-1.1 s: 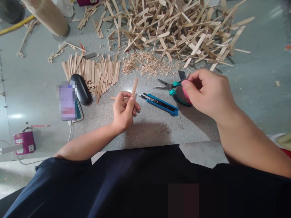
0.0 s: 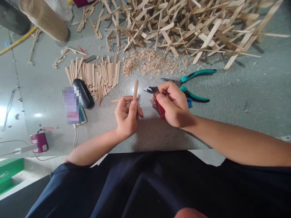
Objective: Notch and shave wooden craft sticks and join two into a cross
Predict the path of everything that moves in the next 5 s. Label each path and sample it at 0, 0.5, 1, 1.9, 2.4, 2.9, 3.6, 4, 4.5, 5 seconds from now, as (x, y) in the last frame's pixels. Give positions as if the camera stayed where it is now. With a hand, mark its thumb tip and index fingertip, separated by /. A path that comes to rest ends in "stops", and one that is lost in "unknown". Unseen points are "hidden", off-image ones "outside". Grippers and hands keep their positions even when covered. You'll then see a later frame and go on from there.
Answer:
wooden craft stick: (135, 94) (145, 95) (147, 97) (149, 99) (148, 98) (149, 99) (148, 100) stops
pink-handled folding knife: (161, 108) (159, 118) (157, 116) (164, 118) (164, 115) (163, 117) (163, 120) (163, 121) (164, 122) (166, 119)
left hand: (137, 97)/(136, 102) (145, 99)/(143, 105) (147, 101)/(143, 109) (150, 105)/(143, 113) (150, 103)/(142, 110) (152, 105)/(148, 109) (151, 107)/(151, 111) (147, 109)/(149, 113) (148, 111)/(148, 115) (150, 108)/(148, 115)
right hand: (151, 96)/(157, 99) (142, 104)/(152, 105) (143, 103)/(152, 110) (142, 104)/(154, 112) (142, 103)/(151, 112) (144, 104)/(153, 111) (146, 105)/(155, 112) (143, 106)/(157, 114) stops

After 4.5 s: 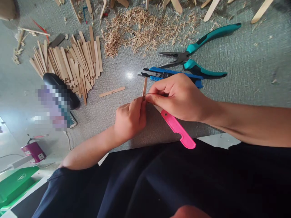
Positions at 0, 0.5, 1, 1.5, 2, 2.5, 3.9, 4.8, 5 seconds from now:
pink-handled folding knife: (168, 117) (170, 113) (168, 112) (167, 113) (166, 111) (165, 109) (166, 109) (168, 117) (169, 118)
left hand: (145, 103)/(146, 106) (147, 99)/(146, 107) (147, 99)/(145, 109) (146, 99)/(146, 107) (149, 100)/(148, 108) (147, 98)/(147, 105) (151, 96)/(145, 107) (148, 100)/(145, 109) (148, 102)/(145, 111)
right hand: (134, 99)/(159, 106) (136, 100)/(157, 104) (138, 102)/(156, 105) (145, 96)/(155, 103) (145, 97)/(154, 104) (142, 96)/(157, 102) (143, 95)/(155, 103) (140, 100)/(161, 106) (139, 101)/(162, 108)

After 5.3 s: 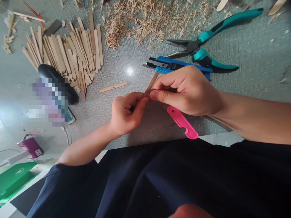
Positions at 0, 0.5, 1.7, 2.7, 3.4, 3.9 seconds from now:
wooden craft stick: (150, 87) (151, 85) (150, 85) (152, 82) stops
pink-handled folding knife: (173, 112) (173, 109) (185, 111) (173, 106) (168, 107) (169, 106)
left hand: (149, 98)/(146, 108) (153, 95)/(149, 105) (149, 96)/(152, 104) (158, 95)/(149, 103) (162, 95)/(140, 101) (160, 95)/(142, 101)
right hand: (143, 97)/(160, 103) (149, 92)/(161, 100) (141, 96)/(154, 101) (147, 91)/(163, 97) (142, 94)/(163, 99) (141, 95)/(161, 98)

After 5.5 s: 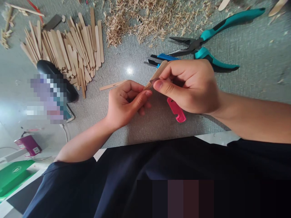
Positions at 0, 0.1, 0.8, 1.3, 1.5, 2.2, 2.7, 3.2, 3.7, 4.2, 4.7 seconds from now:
wooden craft stick: (153, 78) (153, 78) (151, 82) (151, 79) (148, 78) (151, 82) (153, 85) (154, 83) (149, 80) (150, 81) (150, 85)
pink-handled folding knife: hidden (171, 104) (172, 102) (171, 102) (172, 104) (173, 112) (178, 114) (177, 112) (175, 111) (172, 111) (175, 114)
left hand: (161, 91)/(142, 98) (162, 92)/(143, 98) (152, 95)/(144, 93) (150, 90)/(146, 95) (149, 86)/(144, 94) (156, 95)/(144, 99) (150, 98)/(144, 106) (147, 94)/(144, 101) (148, 89)/(142, 100) (149, 91)/(142, 101) (149, 98)/(144, 105)

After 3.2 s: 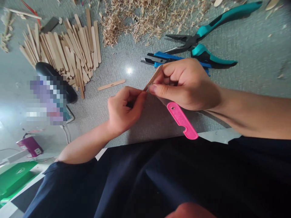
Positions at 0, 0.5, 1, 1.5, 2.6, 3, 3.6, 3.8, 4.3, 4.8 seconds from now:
wooden craft stick: (151, 81) (146, 79) (147, 79) (147, 83) (148, 78) (148, 79) (144, 76) (144, 74) (150, 79) (140, 71)
pink-handled folding knife: (174, 110) (172, 109) (169, 109) (172, 112) (170, 101) (171, 107) (166, 105) (172, 92) (177, 89) (172, 87)
left hand: (144, 93)/(142, 100) (145, 87)/(139, 99) (146, 90)/(140, 100) (147, 96)/(142, 104) (154, 89)/(137, 100) (152, 90)/(139, 100) (142, 87)/(138, 95) (137, 85)/(138, 91) (134, 90)/(140, 91) (134, 80)/(131, 84)
right hand: (141, 95)/(155, 93) (139, 92)/(157, 91) (140, 89)/(158, 91) (137, 95)/(159, 94) (141, 82)/(156, 83) (139, 92)/(158, 91) (140, 91)/(158, 90) (165, 73)/(166, 84) (172, 89)/(165, 97) (156, 92)/(155, 95)

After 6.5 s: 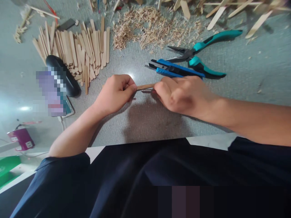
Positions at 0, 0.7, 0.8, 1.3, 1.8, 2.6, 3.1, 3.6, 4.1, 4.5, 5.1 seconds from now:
pink-handled folding knife: (153, 91) (152, 91) (152, 92) (149, 93) (146, 94) (147, 92) (148, 91) (155, 95) (153, 92) stops
left hand: (133, 87)/(131, 96) (134, 89)/(132, 96) (134, 88)/(132, 95) (137, 92)/(133, 95) (139, 94)/(132, 97) (140, 95)/(134, 99) (139, 92)/(134, 96) (139, 90)/(135, 97) (138, 92)/(134, 98) stops
right hand: (156, 88)/(156, 92) (160, 85)/(155, 94) (159, 85)/(156, 93) (162, 87)/(156, 95) (162, 89)/(156, 96) (159, 89)/(151, 93) (161, 88)/(152, 94) (159, 92)/(159, 97) (156, 89)/(158, 95) (155, 89)/(158, 95) (156, 87)/(156, 93)

